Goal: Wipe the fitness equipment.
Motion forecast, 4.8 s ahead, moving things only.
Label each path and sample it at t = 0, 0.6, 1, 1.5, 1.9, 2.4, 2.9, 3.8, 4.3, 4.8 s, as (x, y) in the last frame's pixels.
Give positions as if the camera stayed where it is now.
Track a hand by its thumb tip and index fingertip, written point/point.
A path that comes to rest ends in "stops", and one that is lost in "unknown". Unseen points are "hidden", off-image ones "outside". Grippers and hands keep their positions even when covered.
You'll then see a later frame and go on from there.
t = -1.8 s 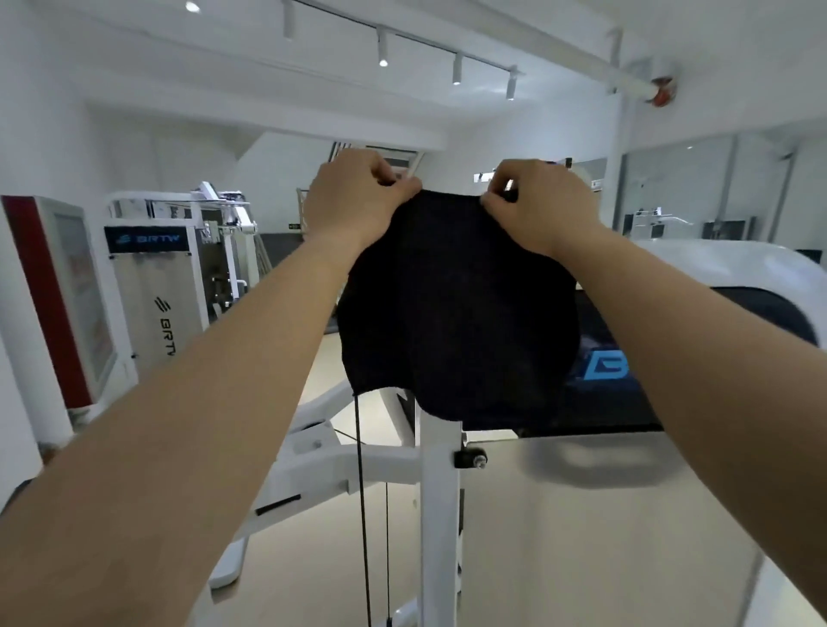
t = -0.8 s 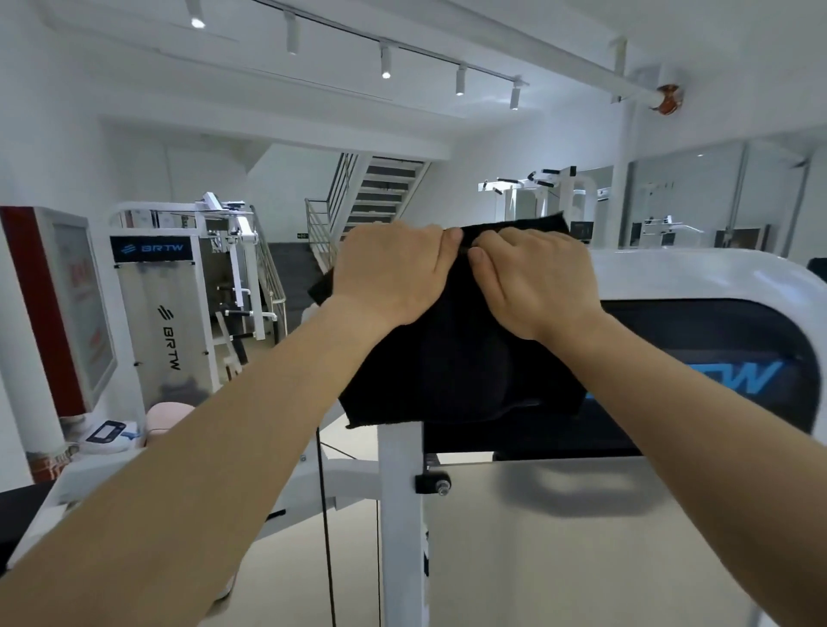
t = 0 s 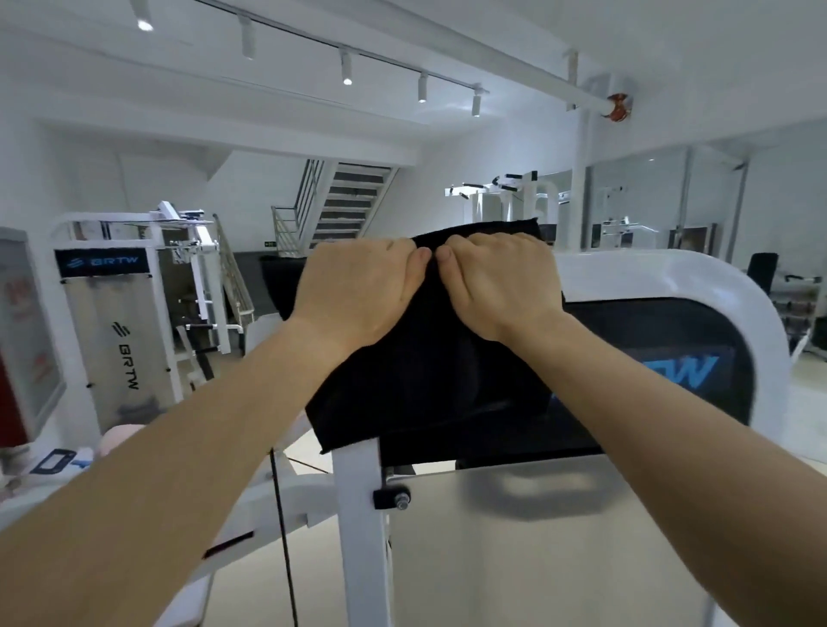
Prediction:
black cleaning cloth: (426, 346) (422, 344) (342, 354) (304, 358) (264, 379) (288, 371) (268, 369) (318, 400) (346, 474) (358, 398)
left hand: (423, 247)/(396, 273) (422, 239)/(398, 271) (295, 245)/(308, 268) (232, 301)/(247, 292) (210, 333)/(234, 320) (241, 326)/(264, 330) (221, 354)/(226, 318) (248, 354)/(258, 314) (323, 436)/(320, 385) (296, 346)/(312, 328)
right hand: (447, 243)/(468, 274) (446, 249)/(462, 273) (319, 249)/(348, 276) (290, 307)/(299, 249) (258, 339)/(263, 339) (248, 323)/(257, 306) (242, 332)/(247, 287) (356, 342)/(359, 319) (364, 444)/(350, 396) (379, 344)/(372, 319)

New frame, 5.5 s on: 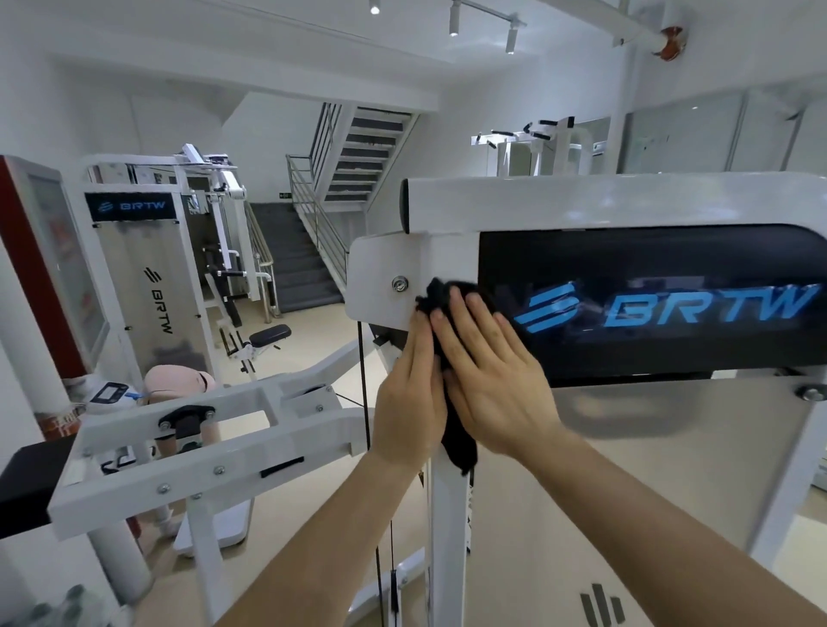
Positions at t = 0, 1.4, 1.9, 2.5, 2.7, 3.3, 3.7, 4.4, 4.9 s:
black cleaning cloth: (455, 368) (468, 432) (452, 464) (460, 527) (462, 549) (462, 590) (461, 551) outside outside
left hand: (441, 349)/(419, 303) (428, 436)/(428, 394) (426, 452)/(427, 412) (427, 518)/(422, 480) (424, 542)/(419, 505) (428, 572)/(424, 528) (425, 541)/(424, 503) outside/(430, 598) outside
right hand: (449, 363)/(440, 308) (440, 446)/(430, 397) (438, 469)/(439, 428) (444, 531)/(443, 501) (448, 554)/(443, 526) (442, 598)/(440, 565) (440, 570)/(447, 535) outside/(443, 602) outside

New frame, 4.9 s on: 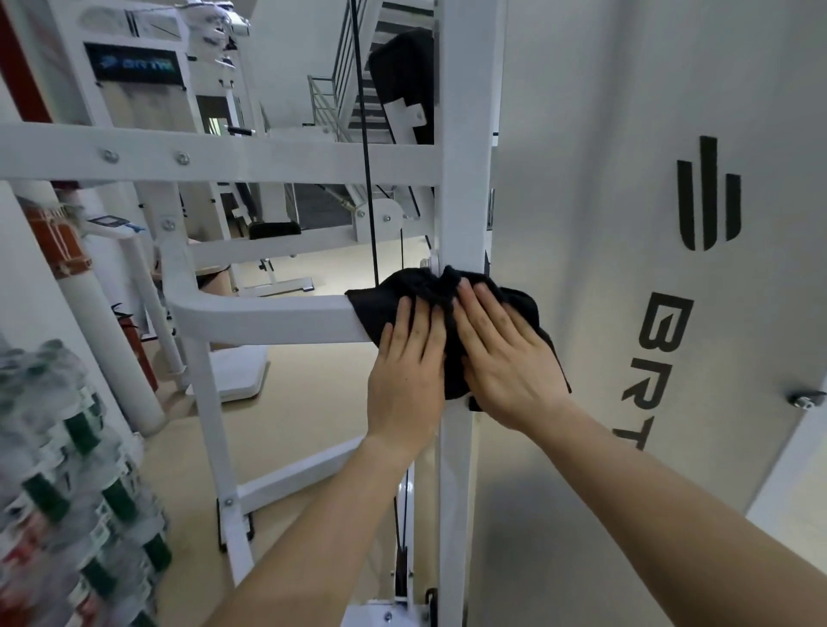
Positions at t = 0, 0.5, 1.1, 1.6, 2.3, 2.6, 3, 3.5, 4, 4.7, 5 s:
black cleaning cloth: (455, 326) (454, 367) (458, 392) (470, 429) (462, 459) (458, 477) (458, 481) (459, 539) (456, 530) (447, 587) (457, 579)
left hand: (433, 352)/(432, 306) (442, 384)/(439, 344) (438, 397)/(428, 362) (437, 419)/(445, 395) (440, 445)/(449, 425) (437, 465)/(450, 446) (443, 473)/(451, 451) (442, 529)/(450, 510) (439, 527)/(450, 512) (432, 581)/(443, 580) (458, 568)/(445, 550)
right hand: (470, 349)/(462, 295) (473, 390)/(464, 341) (456, 428)/(454, 379) (449, 453)/(443, 409) (454, 479)/(451, 441) (459, 499)/(447, 459) (455, 497)/(448, 461) (458, 558)/(445, 519) (453, 551)/(445, 523) (471, 621)/(449, 579) (481, 624)/(458, 584)

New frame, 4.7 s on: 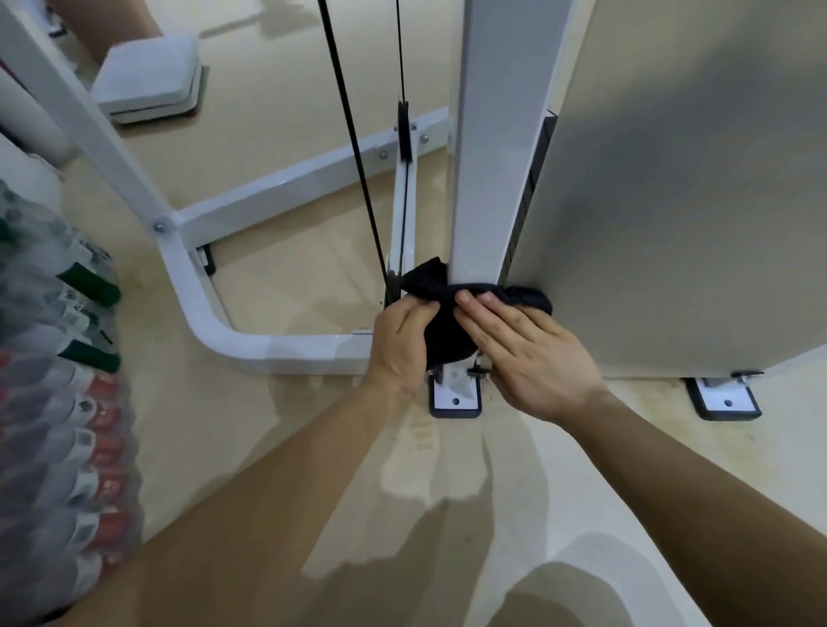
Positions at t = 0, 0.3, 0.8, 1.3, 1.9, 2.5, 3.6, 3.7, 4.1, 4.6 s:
black cleaning cloth: (460, 310) (478, 300) (464, 310) (494, 319) (472, 340) (454, 370) (438, 373) stops
left hand: (436, 301)/(454, 301) (483, 281)/(459, 262) (422, 273)/(400, 256) (495, 281)/(427, 240) (464, 305)/(430, 275) (474, 356)/(429, 329) (465, 377)/(423, 333) (467, 379)/(424, 333) (461, 373)/(421, 327) (458, 385)/(426, 326)
right hand: (496, 352)/(465, 300) (510, 356)/(479, 307) (517, 365)/(481, 305) (553, 391)/(521, 335) (491, 444)/(491, 445) (496, 422)/(494, 425) (483, 435)/(475, 432) (476, 431)/(469, 413) (441, 428)/(461, 385) (444, 428)/(461, 389)

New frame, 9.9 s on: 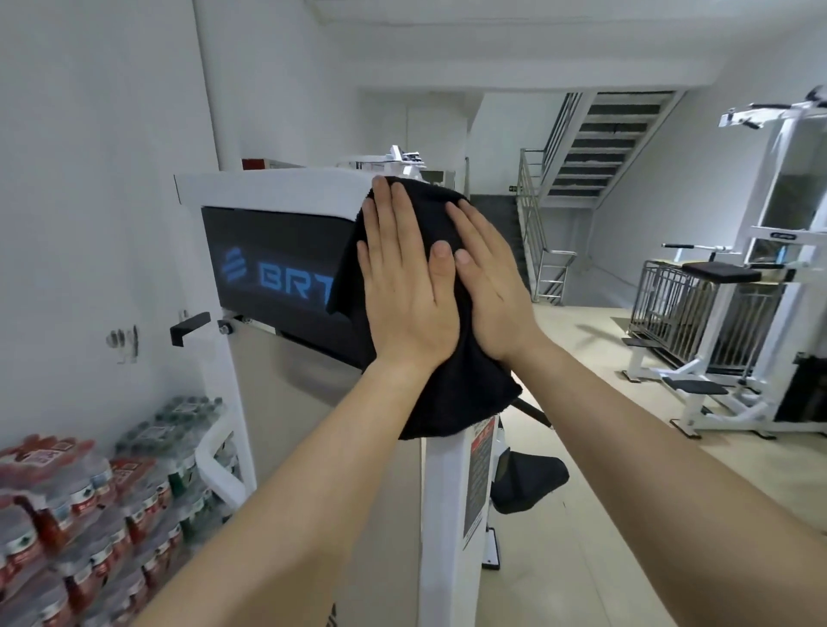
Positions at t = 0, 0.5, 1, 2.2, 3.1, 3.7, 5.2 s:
black cleaning cloth: (433, 313) (442, 355) (445, 438) (443, 616) outside outside outside
left hand: (436, 238)/(392, 190) (461, 309)/(421, 253) (476, 425)/(452, 372) (450, 615)/(433, 569) outside outside outside
right hand: (460, 248)/(453, 208) (481, 315)/(480, 264) (478, 429)/(492, 378) (460, 604)/(473, 555) outside outside outside

